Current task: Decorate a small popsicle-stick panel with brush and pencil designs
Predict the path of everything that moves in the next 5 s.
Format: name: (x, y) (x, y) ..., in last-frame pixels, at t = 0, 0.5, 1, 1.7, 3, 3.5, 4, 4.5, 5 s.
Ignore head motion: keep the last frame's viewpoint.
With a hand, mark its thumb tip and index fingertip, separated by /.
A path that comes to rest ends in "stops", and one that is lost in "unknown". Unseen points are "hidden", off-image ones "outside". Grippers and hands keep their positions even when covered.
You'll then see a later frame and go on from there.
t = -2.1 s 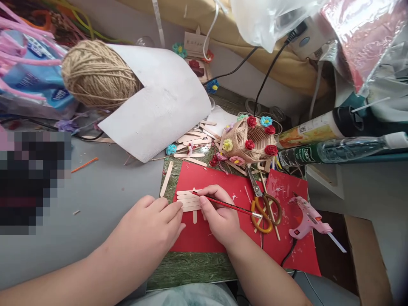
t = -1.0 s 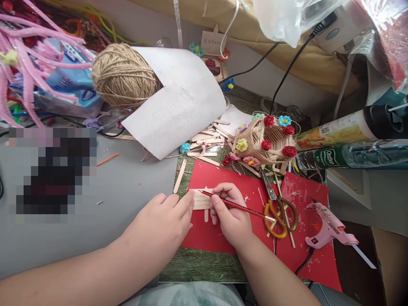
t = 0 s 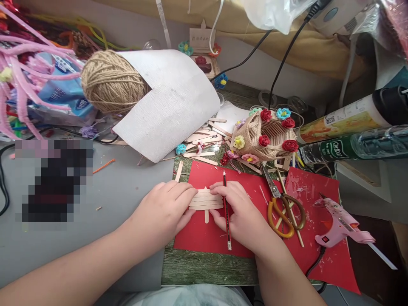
red and black pencil: (226, 209) (225, 212) (235, 212) (251, 227) hidden hidden hidden (239, 206) (239, 211)
left hand: (191, 206)/(196, 197) (190, 206)/(195, 199) (191, 204)/(194, 201) (186, 206)/(191, 205) (191, 208)/(190, 204) (182, 213)/(190, 204) (181, 217)/(186, 210) stops
right hand: (217, 209)/(210, 195) (216, 209)/(211, 201) (218, 203)/(215, 189) (231, 201)/(217, 195) unknown

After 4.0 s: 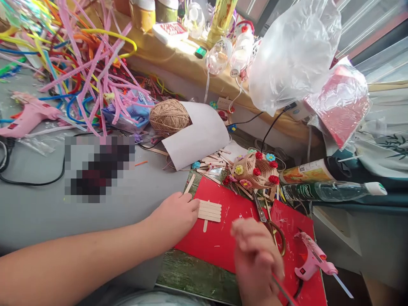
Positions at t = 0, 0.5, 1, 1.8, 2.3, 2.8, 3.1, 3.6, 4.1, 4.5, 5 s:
left hand: (187, 218)/(191, 214) (187, 217)/(192, 214) (187, 215)/(192, 215) (183, 231)/(195, 217) (185, 230)/(190, 221) (190, 227)/(190, 217) (188, 225)/(192, 216) (187, 227)/(190, 217) (184, 230)/(190, 220) (185, 228)/(190, 220) (187, 233)/(192, 220)

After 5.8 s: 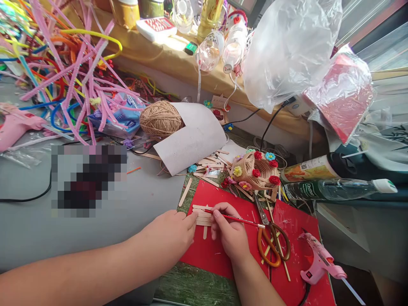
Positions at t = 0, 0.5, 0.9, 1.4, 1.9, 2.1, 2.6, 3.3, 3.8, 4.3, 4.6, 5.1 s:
red and black pencil: (234, 218) (236, 212) (236, 212) (234, 221) (235, 221) (236, 222) (239, 229) (220, 230) (220, 231) (219, 231) (221, 231) (237, 222)
left hand: (183, 245)/(195, 228) (184, 240)/(190, 230) (182, 242)/(190, 230) (183, 241)/(189, 232) (186, 236)/(189, 229) (184, 239)/(190, 229) (183, 241)/(188, 231) (188, 229)/(188, 227) (197, 221)/(199, 211) (196, 220)/(191, 222) stops
right hand: (216, 209)/(214, 212) (220, 206)/(218, 208) (219, 207)/(218, 209) (214, 211)/(213, 214) (215, 212)/(213, 214) (215, 212)/(213, 215) (218, 214)/(216, 213) (204, 226)/(205, 209) (204, 225)/(205, 211) (204, 225)/(205, 213) (206, 223)/(207, 210) (219, 211)/(212, 208)

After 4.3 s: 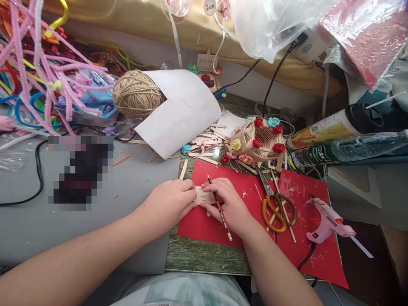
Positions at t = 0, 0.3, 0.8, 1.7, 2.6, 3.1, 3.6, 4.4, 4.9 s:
red and black pencil: (219, 207) (220, 208) (237, 197) (226, 202) (229, 202) (244, 193) (253, 198) (247, 197) (246, 198)
left hand: (195, 200)/(190, 203) (196, 200)/(189, 204) (195, 200)/(189, 205) (192, 195)/(199, 185) (194, 197)/(199, 187) (199, 204)/(202, 192) unknown
right hand: (203, 203)/(203, 192) (206, 202)/(204, 189) (217, 188)/(210, 187) (213, 199)/(208, 186) (214, 198)/(211, 184) (229, 183)/(218, 190) (235, 185)/(224, 190) (231, 186)/(221, 190) (224, 189)/(221, 187)

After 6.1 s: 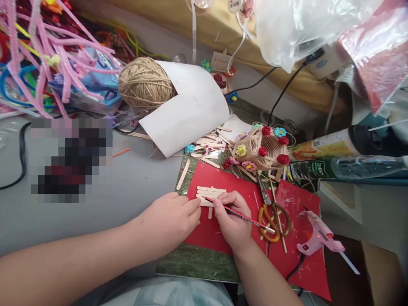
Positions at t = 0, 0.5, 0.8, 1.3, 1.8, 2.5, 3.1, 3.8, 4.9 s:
red and black pencil: (239, 214) (237, 209) (241, 208) (240, 206) (241, 206) (244, 206) (244, 207) (248, 210) (266, 201)
popsicle-stick panel: (209, 197) (208, 197) (208, 197) (208, 197) (208, 197) (208, 197) (208, 198) (209, 197) (215, 209)
left hand: (189, 222)/(195, 215) (192, 222)/(196, 214) (189, 221)/(196, 211) (189, 222)/(198, 211) (188, 222)/(198, 210) (187, 223)/(196, 212) (188, 223)/(197, 210) (193, 214)/(199, 205) (198, 212)/(201, 198)
right hand: (218, 200)/(224, 208) (218, 194)/(218, 198) (220, 194)/(220, 200) (219, 192)/(216, 195) (219, 191)/(217, 199) (221, 192)/(221, 200) (221, 192)/(221, 200) (224, 194)/(223, 201) (261, 185)/(250, 190)

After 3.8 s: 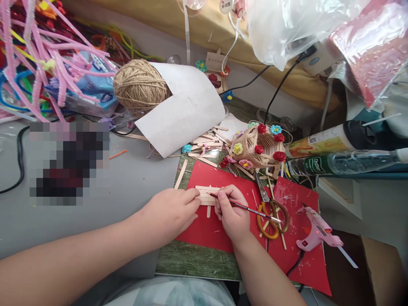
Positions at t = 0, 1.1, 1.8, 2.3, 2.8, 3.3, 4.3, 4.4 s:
red and black pencil: (245, 207) (263, 198) (258, 202) (253, 200) (233, 202) (234, 204) (236, 201) (235, 200)
popsicle-stick panel: (207, 196) (213, 208) (210, 196) (212, 195) (207, 196) stops
left hand: (192, 213)/(197, 205) (196, 211)/(199, 197) (195, 202)/(197, 188) (198, 211)/(199, 206) (196, 212)/(199, 205) (187, 216)/(195, 203) (192, 208)/(196, 198) (192, 202)/(199, 188)
right hand: (221, 192)/(220, 200) (257, 182)/(247, 188) (247, 184)/(239, 189) (230, 185)/(227, 189) (214, 192)/(210, 194) (211, 194)/(211, 195) (215, 191)/(213, 195) (219, 189)/(213, 195)

